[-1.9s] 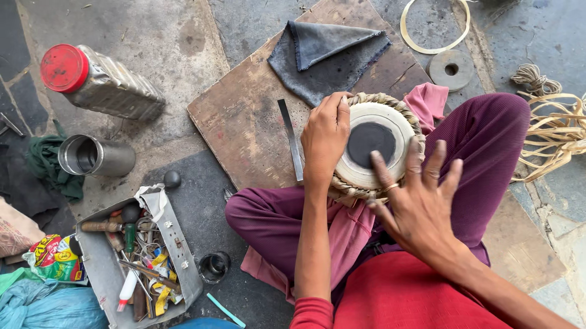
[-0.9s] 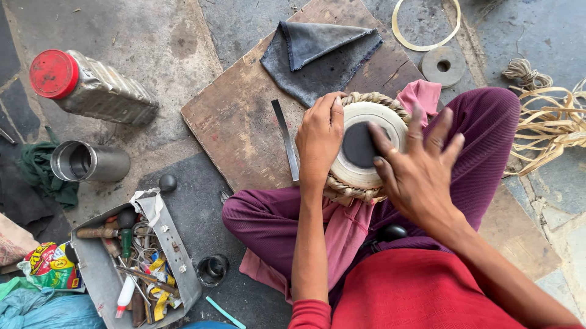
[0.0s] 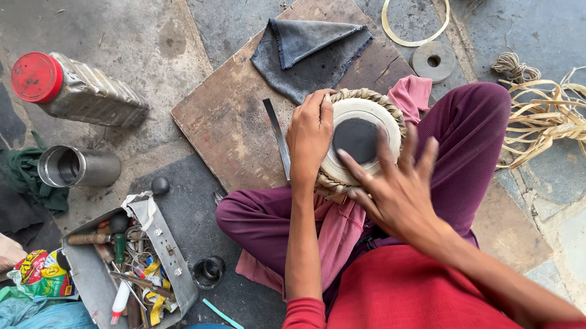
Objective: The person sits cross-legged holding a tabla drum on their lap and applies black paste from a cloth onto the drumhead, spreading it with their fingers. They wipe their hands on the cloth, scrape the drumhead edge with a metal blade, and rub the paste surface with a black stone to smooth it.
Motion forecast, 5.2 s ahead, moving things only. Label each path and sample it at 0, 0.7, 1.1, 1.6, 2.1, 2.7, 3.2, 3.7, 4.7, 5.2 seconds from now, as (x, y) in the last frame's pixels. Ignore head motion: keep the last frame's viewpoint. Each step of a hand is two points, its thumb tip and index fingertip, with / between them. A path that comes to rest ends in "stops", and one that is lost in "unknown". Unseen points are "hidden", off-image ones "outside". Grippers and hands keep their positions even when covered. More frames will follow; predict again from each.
left hand: (326, 98)/(331, 92) (327, 100)/(332, 93) (330, 99)/(334, 91) (328, 101)/(331, 93) (327, 103)/(330, 95) (328, 103)/(332, 95) (325, 101)/(330, 93) (325, 100)/(329, 92) (317, 102)/(320, 91) (292, 142)/(266, 142)
right hand: (356, 184)/(348, 148) (360, 167)/(358, 129) (355, 175)/(343, 140) (357, 178)/(342, 144) (367, 176)/(357, 142) (373, 179)/(365, 145) (369, 171)/(362, 135) (373, 167)/(365, 133) (392, 199)/(430, 134) (371, 201)/(371, 179)

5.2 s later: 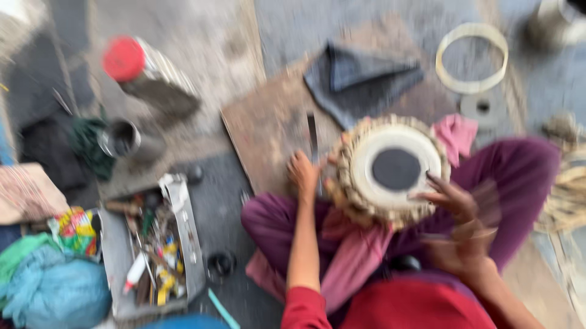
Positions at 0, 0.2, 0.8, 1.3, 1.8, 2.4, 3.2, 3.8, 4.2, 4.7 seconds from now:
tabla drum: (392, 171) (392, 171) (385, 171) (391, 167) (391, 167) (391, 167) (380, 166) (345, 160) (327, 161) (334, 167)
flat metal scraping blade: (313, 144) (321, 145) (281, 167) (466, 211) (497, 223) (495, 227) hidden hidden hidden hidden
left hand: (326, 159)/(300, 154) (323, 159)/(306, 147) (284, 164)/(294, 166) (387, 216)/(384, 204) (395, 220)/(386, 213) (407, 205)/(388, 206) (308, 159)/(315, 168) (350, 129)/(327, 106) (343, 136)/(324, 109) (379, 158)/(373, 113)
right hand: (399, 232)/(404, 210) (403, 224)/(418, 188) (391, 203)/(398, 177) (432, 202)/(407, 174) (451, 228)/(410, 191) (462, 219)/(492, 176) (450, 128)/(430, 111) (387, 126)/(373, 115) (366, 131)/(359, 119) (374, 143)/(365, 130)

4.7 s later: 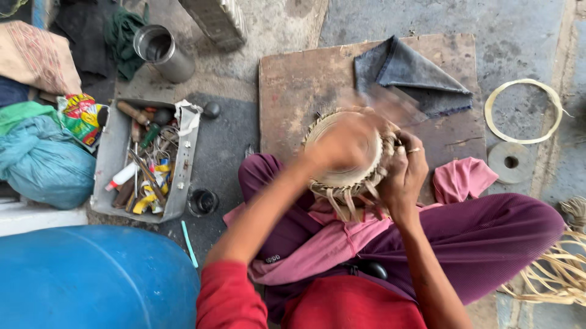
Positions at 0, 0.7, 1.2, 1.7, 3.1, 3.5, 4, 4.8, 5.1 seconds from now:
tabla drum: (350, 157) (355, 151) (367, 155) (365, 155) (433, 174) (431, 172) (402, 177) (395, 175) (407, 178)
round black polishing stone: (372, 269) (372, 269) (372, 269) (372, 269) (372, 269) (372, 269) (378, 273) (420, 276) (474, 228)
left hand: (397, 167)/(412, 120) (398, 181)/(414, 151) (400, 141)/(402, 96) (436, 204)/(456, 148) (409, 170)/(397, 139) (420, 173)/(408, 155) (363, 201)/(353, 184) (401, 233)/(417, 198) (397, 217)/(409, 202)
right hand: (400, 149)/(396, 134) (398, 145)/(388, 141) (430, 152)/(425, 132) (455, 181)/(440, 149) (441, 117)/(449, 73) (430, 142)/(422, 101) (389, 266)/(394, 259) (421, 270)/(404, 246) (508, 247)/(476, 200)

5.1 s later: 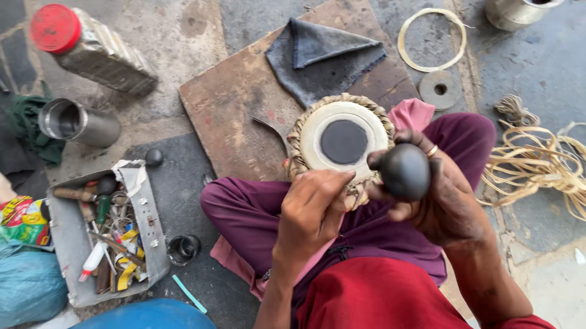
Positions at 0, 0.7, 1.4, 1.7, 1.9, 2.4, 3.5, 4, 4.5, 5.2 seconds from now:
tabla drum: (342, 148) (343, 150) (342, 148) (357, 143) (357, 140) (372, 134) (370, 130) (363, 131) (373, 133) (362, 138)
round black polishing stone: (404, 172) (399, 223) (378, 155) (394, 106) (377, 130) (409, 110) (398, 112) (388, 122) (377, 125) (363, 128)
left hand: (345, 189)/(348, 172) (410, 240)/(396, 220) (333, 168)/(319, 150) (345, 168)/(342, 137) (351, 166)/(353, 136) (365, 157)/(367, 127) (368, 151)/(371, 121) (367, 158)/(367, 128) (364, 157)/(343, 129) (353, 163)/(335, 137)
right hand: (443, 175)/(405, 143) (432, 149)/(423, 171) (403, 91)/(378, 109) (399, 60)/(386, 65) (383, 100)/(389, 83) (446, 60)/(410, 71) (409, 76)/(407, 65) (409, 81)/(398, 82) (404, 66)/(412, 54) (372, 93)/(377, 81)

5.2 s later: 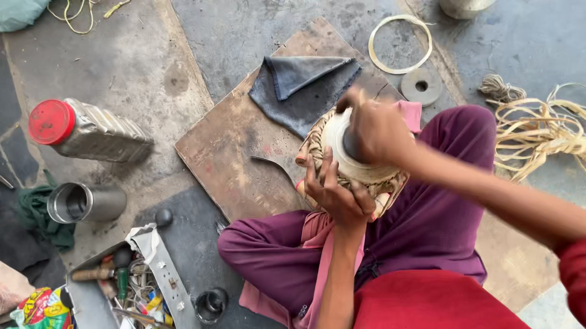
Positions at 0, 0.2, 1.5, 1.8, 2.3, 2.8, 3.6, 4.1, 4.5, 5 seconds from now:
tabla drum: (359, 154) (365, 152) (360, 151) (362, 152) (367, 150) (362, 150) (360, 153) (349, 172) (346, 172) (344, 177)
round black polishing stone: (357, 143) (358, 142) (360, 136) (362, 136) (367, 137) (371, 138) (362, 140) (457, 140) (491, 139) (452, 185)
left hand: (357, 178)/(333, 159) (357, 180)/(338, 157) (354, 177)/(339, 158) (357, 174)/(337, 155) (350, 173)/(330, 147) (347, 165)/(330, 140) (334, 179)/(319, 160) (329, 205)/(314, 188) (366, 184)/(347, 153) (376, 226)/(366, 190)
right hand: (356, 107)/(358, 95) (371, 78)/(375, 70) (357, 114)/(362, 105) (344, 112)/(350, 104) (345, 61)/(355, 78) (335, 91)/(332, 84) (329, 100)/(329, 85) (459, 108)/(468, 95) (489, 134)/(483, 141) (447, 171)/(450, 172)

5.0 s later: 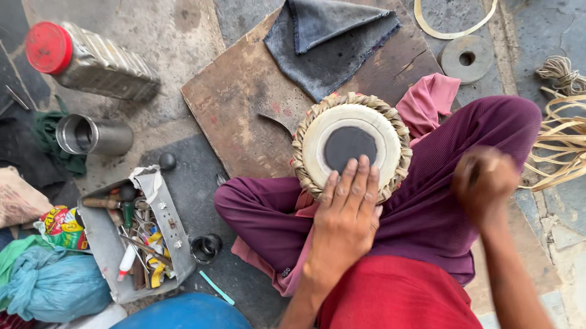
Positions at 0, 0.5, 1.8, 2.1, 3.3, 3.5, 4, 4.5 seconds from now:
tabla drum: (351, 150) (353, 149) (351, 152) (352, 147) (306, 154) (307, 157) (310, 159) (310, 153)
round black polishing stone: (473, 174) hidden (370, 177) (355, 150) hidden hidden hidden (318, 148)
left hand: (376, 207)/(373, 168) (382, 207)/(377, 178) (389, 187)/(356, 150) (375, 171)/(368, 151) (317, 135)/(309, 122) (284, 119)/(280, 116) (280, 121)/(278, 117) (303, 132)/(297, 135)
right hand: (473, 157)/(475, 158) (449, 176)/(450, 174) (374, 135)/(341, 109) (434, 101)/(397, 71) (342, 102)/(332, 87) (342, 102)/(331, 88) (348, 105)/(338, 92) (349, 104)/(341, 88)

